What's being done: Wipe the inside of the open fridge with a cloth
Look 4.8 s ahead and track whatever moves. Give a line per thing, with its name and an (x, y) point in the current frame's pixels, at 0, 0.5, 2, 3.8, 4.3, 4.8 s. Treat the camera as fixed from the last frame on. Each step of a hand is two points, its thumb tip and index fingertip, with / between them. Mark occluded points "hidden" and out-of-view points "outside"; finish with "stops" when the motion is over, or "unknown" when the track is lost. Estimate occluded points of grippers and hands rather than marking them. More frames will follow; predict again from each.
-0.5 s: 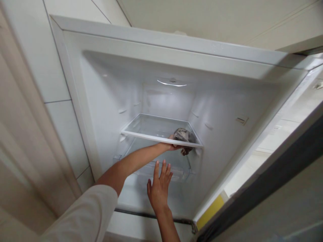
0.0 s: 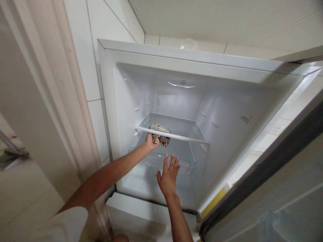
grey and cream cloth: (160, 135) (146, 141) (97, 200) (153, 110) (141, 101) (152, 100)
left hand: (156, 129)/(159, 127) (143, 135)/(144, 132) (104, 206)/(94, 191) (118, 142)/(108, 129) (124, 135)/(115, 132) (124, 136)/(115, 135)
right hand: (162, 171)/(168, 156) (162, 171)/(167, 155) outside/(112, 236) (152, 107)/(178, 99) (140, 100)/(145, 87) (153, 100)/(151, 93)

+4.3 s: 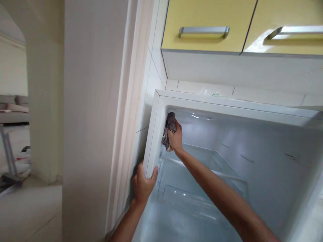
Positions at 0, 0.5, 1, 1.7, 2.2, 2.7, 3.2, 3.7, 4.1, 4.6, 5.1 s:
grey and cream cloth: (170, 130) (173, 128) (187, 128) (181, 135) (178, 140) (174, 148) (175, 155) (175, 154) (174, 152) (204, 155) (214, 153)
right hand: (169, 130)/(174, 118) (174, 128)/(172, 121) (187, 126)/(184, 120) unknown

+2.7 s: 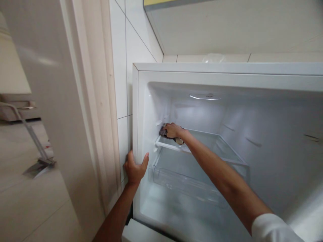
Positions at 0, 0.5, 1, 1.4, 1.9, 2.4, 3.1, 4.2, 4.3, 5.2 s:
grey and cream cloth: (171, 133) (169, 140) (170, 139) (169, 137) (203, 139) (216, 137) (212, 130) (239, 122) (224, 128) (172, 111)
right hand: (166, 134)/(162, 132) (168, 145)/(162, 134) (169, 144)/(165, 134) (170, 143)/(166, 132) (201, 139)/(199, 135) (214, 135)/(215, 133) (210, 125)/(207, 125) (246, 122)/(273, 111) (233, 127)/(251, 118) (174, 104)/(173, 99)

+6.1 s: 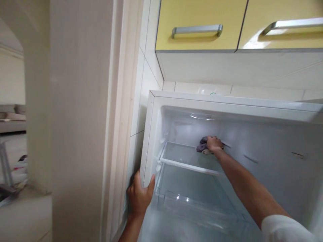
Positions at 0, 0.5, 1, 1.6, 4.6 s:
grey and cream cloth: (192, 141) (205, 155) (211, 201) hidden hidden
left hand: (152, 176)/(142, 171) (153, 175)/(144, 171) outside unknown

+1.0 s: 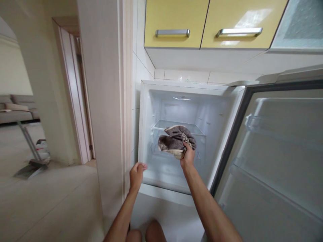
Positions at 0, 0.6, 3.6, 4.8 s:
grey and cream cloth: (176, 141) (190, 203) hidden hidden
white upper fridge door: (278, 161) (278, 161) hidden (193, 121)
left hand: (142, 161)/(144, 165) (164, 215)/(172, 214) unknown
right hand: (183, 142)/(184, 140) (198, 202)/(200, 197) unknown

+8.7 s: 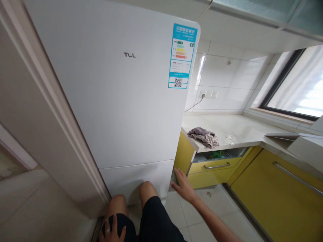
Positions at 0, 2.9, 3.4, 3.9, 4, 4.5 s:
grey and cream cloth: (203, 137) (198, 133) (201, 132) (190, 149) (182, 154) (127, 189)
right hand: (173, 182)/(176, 169) (196, 129)/(210, 130) (199, 135)/(207, 133) (190, 154)/(197, 145) (184, 161)/(190, 151) (133, 208)/(130, 186)

